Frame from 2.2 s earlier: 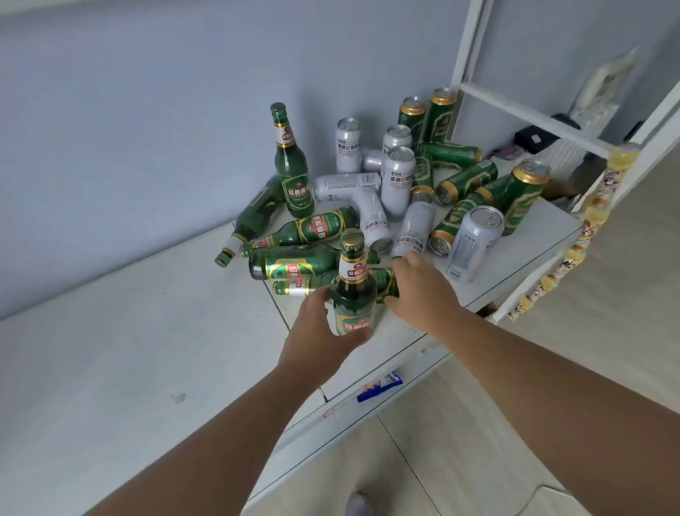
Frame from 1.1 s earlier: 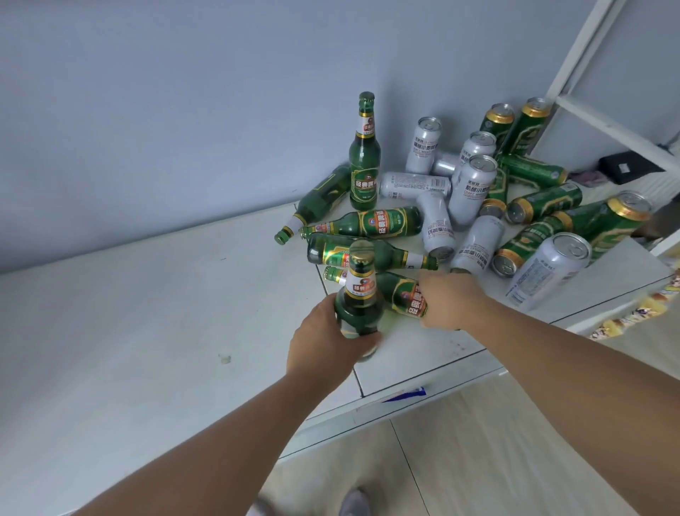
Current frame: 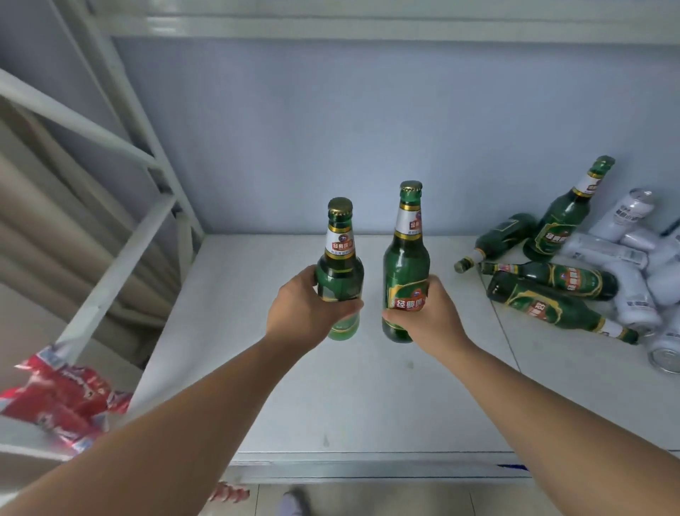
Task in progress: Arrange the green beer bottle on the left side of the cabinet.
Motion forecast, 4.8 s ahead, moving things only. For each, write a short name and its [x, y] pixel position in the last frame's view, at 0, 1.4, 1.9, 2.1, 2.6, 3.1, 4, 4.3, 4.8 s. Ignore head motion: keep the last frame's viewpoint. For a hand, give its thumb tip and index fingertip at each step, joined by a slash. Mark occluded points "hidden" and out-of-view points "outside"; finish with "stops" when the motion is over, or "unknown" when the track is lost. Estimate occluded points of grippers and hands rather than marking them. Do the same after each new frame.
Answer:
green beer bottle: [340, 279] [211, 210] stops
green beer bottle: [406, 271] [273, 210] [270, 213] [272, 213] [271, 213] [268, 226] stops
left hand: [357, 302]/[339, 281] [229, 224]/[212, 211] [229, 228]/[216, 210] [229, 229]/[218, 213] [226, 233]/[207, 222] [238, 266]/[223, 257] [344, 281]/[337, 265] [404, 285]/[393, 273] [514, 303]/[506, 272]
right hand: [382, 315]/[406, 282] [253, 239]/[276, 216] [254, 240]/[273, 218] [254, 240]/[275, 218] [257, 242]/[280, 223] [283, 260]/[312, 240] [404, 297]/[432, 271] [484, 321]/[510, 303] [579, 331]/[590, 323]

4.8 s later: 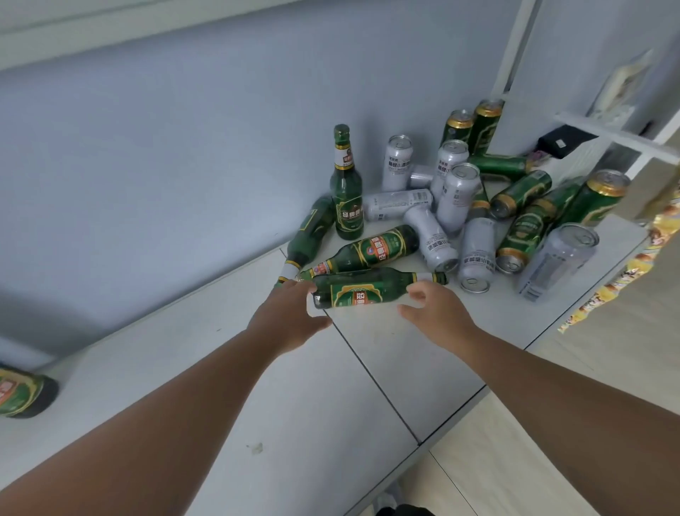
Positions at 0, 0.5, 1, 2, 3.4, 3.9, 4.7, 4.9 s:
green beer bottle: [372, 287] [380, 287] [370, 296] [372, 293] [119, 345] outside stops
green beer bottle: [364, 253] [362, 256] [351, 266] [355, 265] [204, 281] [85, 338] [34, 401] [31, 397]
left hand: [330, 316]/[315, 282] [377, 306]/[375, 258] [391, 290]/[395, 261] [382, 295]/[387, 266] [115, 366]/[78, 334] outside outside outside
right hand: [398, 306]/[407, 289] [412, 254]/[411, 237] [388, 252]/[382, 235] [384, 256]/[375, 236] [197, 336]/[206, 297] [15, 433]/[56, 381] outside/[3, 427] outside/[2, 423]

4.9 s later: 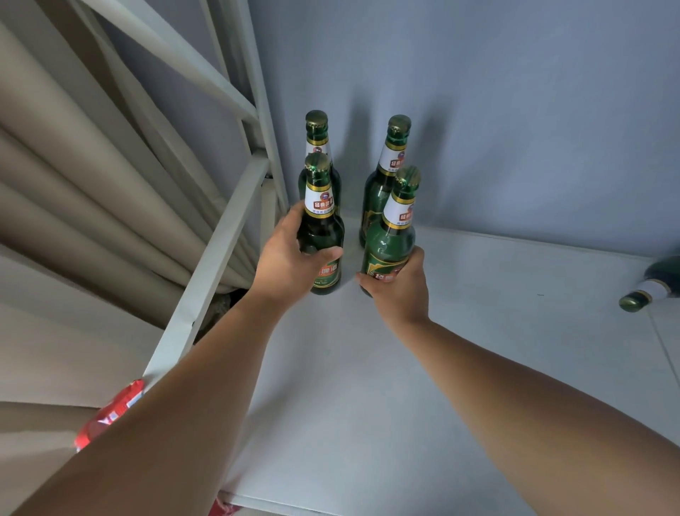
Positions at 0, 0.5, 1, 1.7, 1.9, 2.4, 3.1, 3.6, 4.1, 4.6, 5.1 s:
green beer bottle: [661, 280] [661, 280] [661, 280] [661, 280] [661, 280] [661, 280] [661, 280] [670, 275] outside outside outside
left hand: [337, 250]/[317, 204] [331, 251]/[314, 199] [330, 258]/[305, 209] [350, 300]/[329, 284] [397, 315]/[379, 301] [561, 326]/[537, 312] [661, 318]/[634, 288] [635, 312]/[629, 292] [663, 304]/[644, 297] outside outside
right hand: [357, 276]/[394, 252] [360, 279]/[390, 251] [358, 285]/[386, 259] [429, 309]/[453, 279] [480, 313]/[502, 285] [652, 335]/[672, 314] outside outside outside outside outside

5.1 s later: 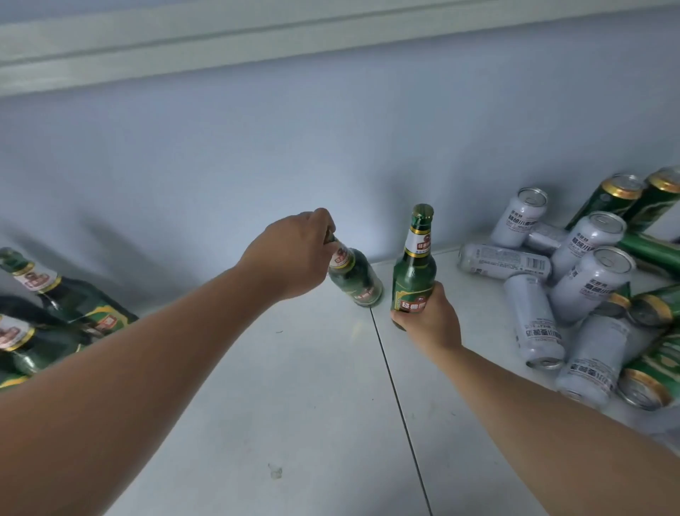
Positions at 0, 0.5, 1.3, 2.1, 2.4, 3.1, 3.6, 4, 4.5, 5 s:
green beer bottle: [352, 272] [214, 343] outside outside outside outside outside outside [7, 431] [7, 431]
green beer bottle: [414, 273] [320, 290] [121, 376] [42, 430] [52, 426] [68, 408] [72, 404] [66, 405] [61, 426] [61, 426]
left hand: [329, 237]/[325, 232] [172, 282]/[174, 277] outside outside outside outside outside outside outside outside/[101, 495]
right hand: [393, 313]/[417, 291] [300, 339]/[324, 310] [105, 440]/[133, 393] [26, 496]/[54, 447] [33, 493]/[57, 441] [38, 470]/[81, 426] [41, 473]/[88, 427] [32, 479]/[85, 430] [65, 478]/[107, 430] [222, 502]/[256, 454]

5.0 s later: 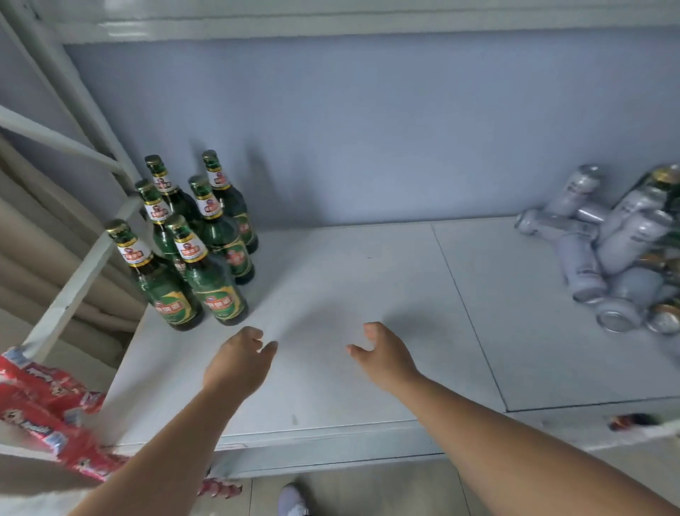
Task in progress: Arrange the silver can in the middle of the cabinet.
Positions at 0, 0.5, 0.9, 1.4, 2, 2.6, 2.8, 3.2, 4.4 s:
silver can: [580, 267] [580, 267] [580, 267] [580, 267] [580, 267] [584, 263] [579, 263] [574, 261] [452, 237]
silver can: hidden outside outside outside outside outside outside outside [533, 245]
left hand: [271, 338]/[259, 331] [439, 379]/[426, 368] [491, 372]/[476, 363] [499, 328]/[486, 330] [555, 307]/[534, 314] [631, 279]/[578, 290] [634, 280]/[564, 285] [597, 282]/[569, 286] [473, 225]/[445, 204]
right hand: [349, 345]/[366, 325] [508, 390]/[516, 382] [562, 400]/[571, 394] [592, 372]/[606, 371] [672, 366]/outside outside [673, 350]/outside [674, 348]/outside [498, 277]/[517, 269]

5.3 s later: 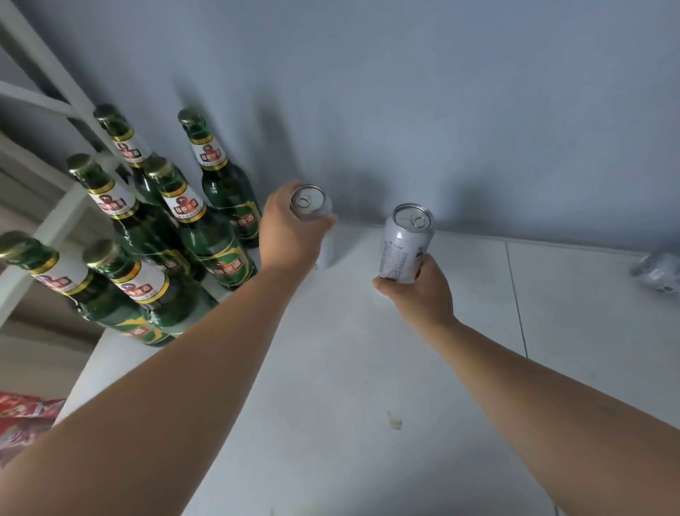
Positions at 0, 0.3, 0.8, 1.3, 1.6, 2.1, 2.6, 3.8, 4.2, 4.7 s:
silver can: [314, 223] [306, 207] [306, 205] [304, 212] stops
silver can: [405, 244] [374, 222] [363, 214] [358, 218] stops
silver can: outside outside outside outside outside outside outside outside outside [580, 355]
silver can: outside outside outside outside outside outside outside outside outside [658, 319]
left hand: [333, 217]/[309, 186] [327, 205]/[296, 173] [320, 223]/[296, 189] [329, 275]/[303, 257] [377, 297]/[360, 280] [586, 364]/[567, 346] outside outside outside [619, 370]/[595, 314]
right hand: [378, 280]/[402, 269] [350, 254]/[376, 239] [340, 248]/[367, 230] [366, 273]/[392, 250] [413, 295]/[433, 276] [630, 389]/[648, 377] outside outside outside [613, 335]/[640, 336]

